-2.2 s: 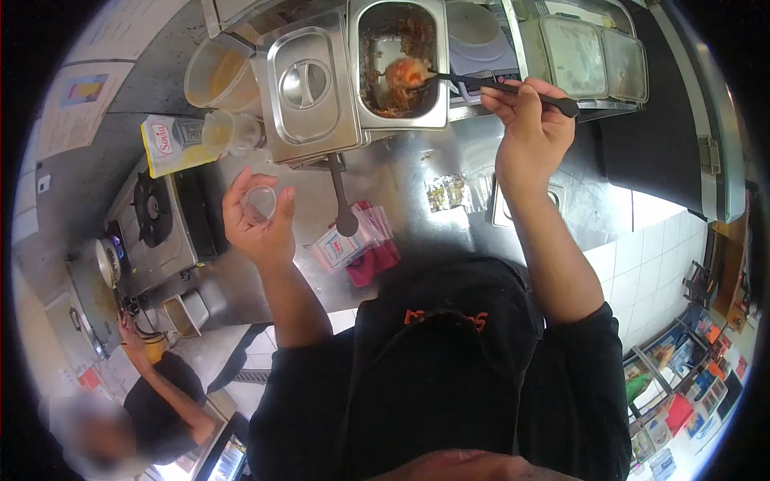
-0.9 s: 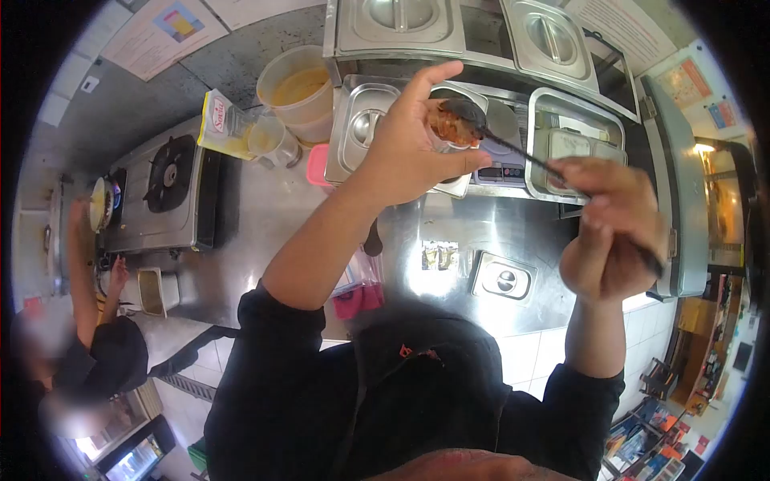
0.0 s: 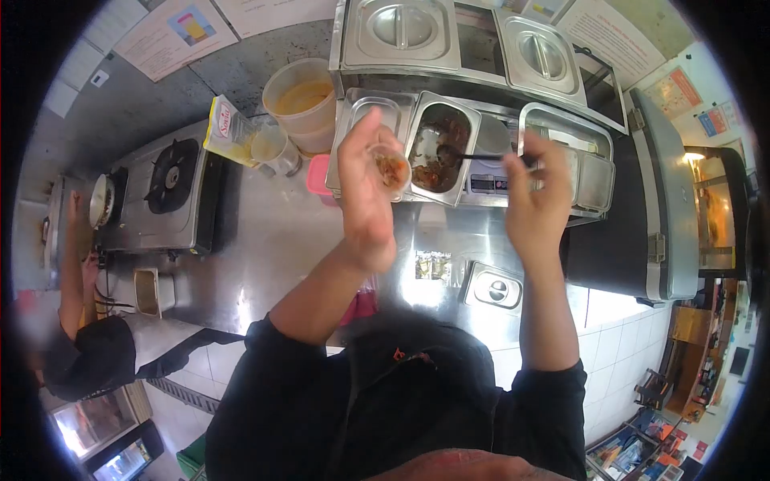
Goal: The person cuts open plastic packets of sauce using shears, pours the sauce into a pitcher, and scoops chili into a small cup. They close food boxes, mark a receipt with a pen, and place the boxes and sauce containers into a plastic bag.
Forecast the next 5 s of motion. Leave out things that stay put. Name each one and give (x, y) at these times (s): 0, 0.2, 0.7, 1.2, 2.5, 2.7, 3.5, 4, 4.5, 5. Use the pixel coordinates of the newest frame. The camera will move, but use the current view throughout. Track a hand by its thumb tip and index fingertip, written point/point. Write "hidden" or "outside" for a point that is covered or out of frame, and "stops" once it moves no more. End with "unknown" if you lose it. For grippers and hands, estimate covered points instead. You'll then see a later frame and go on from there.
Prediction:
long black spoon: (484, 156) (440, 195) stops
small clear zip bag: (389, 170) (416, 222) (460, 298) (479, 290) (573, 313) (581, 320) (563, 303) stops
small clear zip bag: hidden hidden hidden hidden hidden hidden hidden (441, 269) (528, 339) (535, 351)
left hand: (398, 210)/(380, 105) (401, 347)/(371, 176) (431, 305)/(468, 259) (511, 317)/(510, 303) (634, 370)/(619, 362) (630, 373)/(624, 367) (489, 298)/(483, 290) (461, 282)/(462, 275) (529, 331)/(528, 330) (521, 328)/(515, 318)
right hand: (526, 146)/(551, 124) (441, 225)/(434, 214) (479, 303)/(481, 300) (519, 320)/(521, 320) (642, 361)/(639, 356) (641, 364)/(639, 361) (577, 331)/(586, 316) (547, 339)/(550, 327) (538, 340)/(534, 327) (530, 356)/(530, 355)

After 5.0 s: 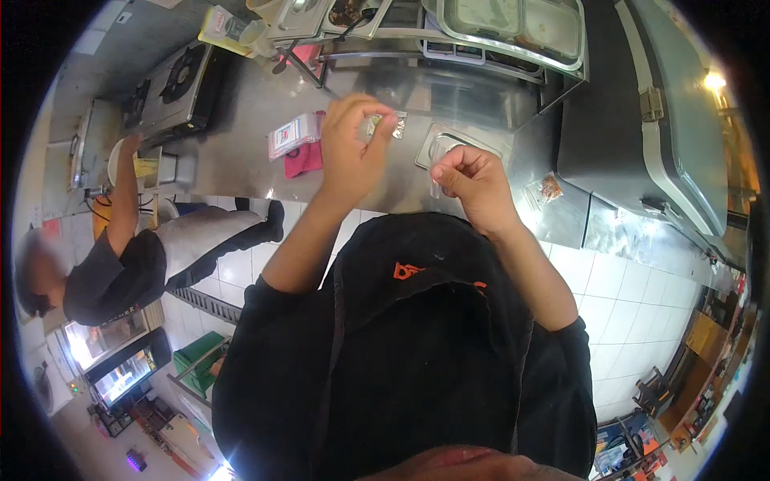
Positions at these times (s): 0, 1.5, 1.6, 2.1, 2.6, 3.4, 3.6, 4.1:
long black spoon: (353, 23) (353, 23) (353, 23) (353, 23) (353, 23) (353, 23) (354, 7) (366, 6)
steel pan of chili: (351, 14) (351, 14) (351, 14) (351, 14) (351, 14) (351, 14) (351, 14) outside
small clear zip bag: (440, 166) (420, 109) (425, 104) (441, 167) (408, 66) (239, 95) (209, 85) (234, 49)
left hand: (396, 111)/(390, 101) (420, 150)/(413, 151) (420, 144)/(415, 149) (416, 147)/(409, 148) (397, 103)/(393, 127) (254, 96)/(233, 72) (222, 80)/(209, 67) (254, 42)/(234, 33)
right hand: (431, 170)/(434, 171) (446, 143)/(454, 136) (443, 136)/(450, 130) (445, 131)/(453, 149) (437, 62)/(489, 80) (337, 50)/(322, 23) (343, 11)/(342, 5) (363, 16)/(349, 10)

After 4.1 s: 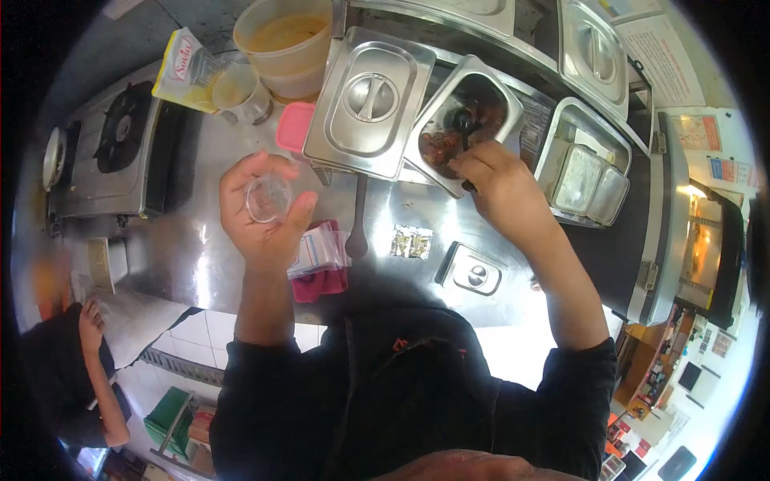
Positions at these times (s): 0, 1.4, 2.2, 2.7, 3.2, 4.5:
long black spoon: (466, 144) (486, 172) (602, 179) (585, 206) (573, 213) (569, 186)
steel pan of chili: (464, 123) (484, 142) (497, 146) stops
small clear zip bag: (268, 198) (381, 150) (509, 117) (513, 121) (501, 128) (460, 119)
left hand: (311, 194)/(257, 151) (408, 170)/(416, 120) (527, 161)/(534, 77) (537, 166)/(540, 73) (529, 169)/(537, 79) (492, 159)/(481, 64)
right hand: (473, 177)/(462, 164) (528, 189)/(527, 177) (646, 208)/(648, 195) (602, 270)/(616, 275) (599, 293)/(606, 291) (609, 249)/(624, 236)

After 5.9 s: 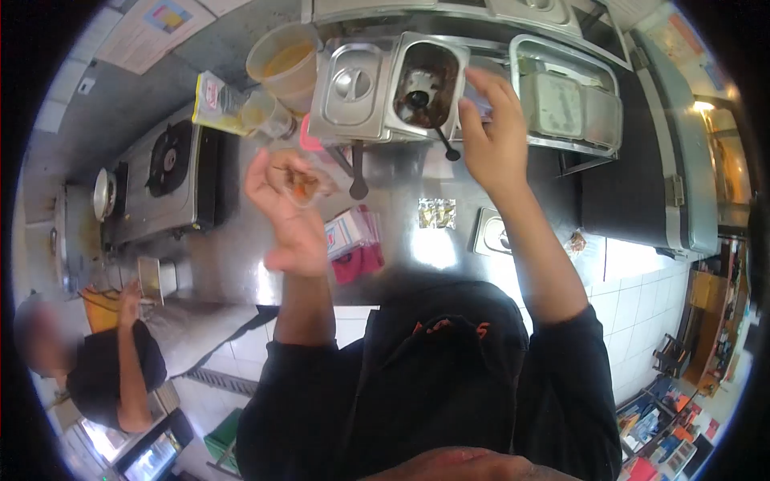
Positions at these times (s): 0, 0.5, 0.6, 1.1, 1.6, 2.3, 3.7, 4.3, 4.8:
small clear zip bag: (576, 243) (576, 243) (576, 243) (576, 243) (576, 243) (576, 243) (573, 239) (679, 343) (713, 321)
small clear zip bag: (304, 185) (416, 236) (427, 252) (454, 264) (513, 302) (583, 307) (594, 315) (665, 337) (698, 316)
small steel pan lid: (498, 234) (498, 234) (498, 234) (498, 234) (498, 234) (513, 243) (518, 111) hidden hidden
left hand: (266, 267)/(264, 145) (409, 329)/(401, 198) (419, 281)/(423, 202) (481, 277)/(487, 272) (559, 344)/(553, 339) (509, 245)/(509, 240) (579, 250)/(588, 242) (687, 358)/(690, 352) (723, 322)/(720, 323)
right hand: (466, 97)/(469, 73) (458, 243)/(452, 242) (464, 247)/(462, 248) (500, 272)/(501, 267) (565, 339)/(567, 336) (611, 326)/(613, 328) (633, 326)/(634, 328) (696, 357)/(695, 359) (719, 322)/(718, 323)

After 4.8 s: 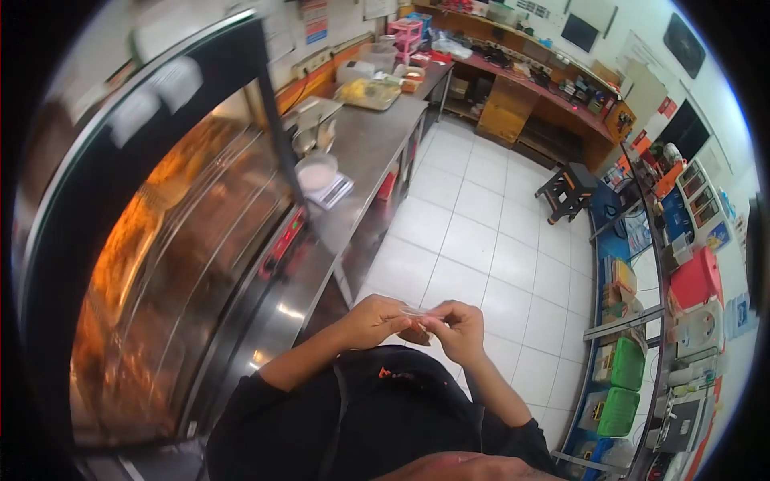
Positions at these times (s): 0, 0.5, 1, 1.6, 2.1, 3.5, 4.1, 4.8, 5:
small clear zip bag: (413, 332) (490, 154) (445, 99) (418, 72) (407, 87) stops
small clear zip bag: (417, 322) (489, 174) (458, 113) (437, 79) (410, 72) stops
printed order receipt: hidden hidden hidden (436, 62) (434, 80) (443, 57) (445, 23) stops
small dark green packet: hidden hidden hidden hidden hidden hidden hidden (374, 50) (401, 52)
left hand: (414, 322)/(422, 317) (496, 126)/(494, 133) (474, 76)/(470, 77) (438, 58)/(436, 61) (437, 75)/(431, 76) (444, 55)/(439, 53) (457, 19)/(441, 24) (459, 26)/(441, 28) (456, 25)/(440, 28)
right hand: (423, 316)/(426, 315) (502, 135)/(504, 137) (475, 81)/(474, 81) (445, 53)/(445, 55) (455, 79)/(451, 83) (444, 56)/(442, 53) (400, 38)/(396, 36) (385, 45)/(382, 44) (408, 43)/(407, 45)

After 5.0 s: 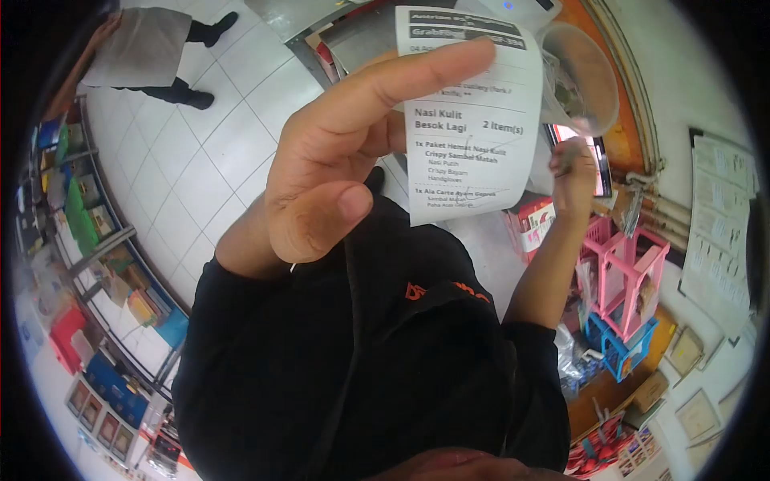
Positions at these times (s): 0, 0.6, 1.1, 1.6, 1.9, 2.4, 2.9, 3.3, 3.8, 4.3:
printed order receipt: (472, 115) (540, 297) (555, 343) (569, 385) (510, 320) (518, 307) stops
small dark green packet: (565, 156) (461, 153) (461, 153) (461, 153) (461, 153) (461, 153) (461, 153) (461, 153) hidden hidden
red tape dispenser: hidden (547, 329) (541, 323) (539, 320) (537, 318) (539, 324) (538, 316) stops
white and yellow rice box: (493, 167) (493, 167) (493, 167) (493, 167) (493, 167) (493, 167) (495, 160) (468, 166) (455, 182) (458, 187)
left hand: (339, 207)/(463, 41) (538, 314)/(560, 290) (560, 349)/(569, 334) (579, 398)/(583, 374) (512, 314)/(528, 314) (519, 312)/(532, 302) (508, 112)/(513, 94) (490, 119)/(489, 116) (435, 156)/(459, 147) (443, 177)/(467, 150)
right hand: (573, 141)/(565, 135) (559, 321)/(567, 320) (552, 316)/(559, 313) (526, 335)/(539, 331) (526, 334)/(538, 331) (532, 337)/(550, 346) (557, 186)/(564, 178) (525, 167)/(525, 161) (483, 209)/(494, 198) (480, 217)/(501, 201)

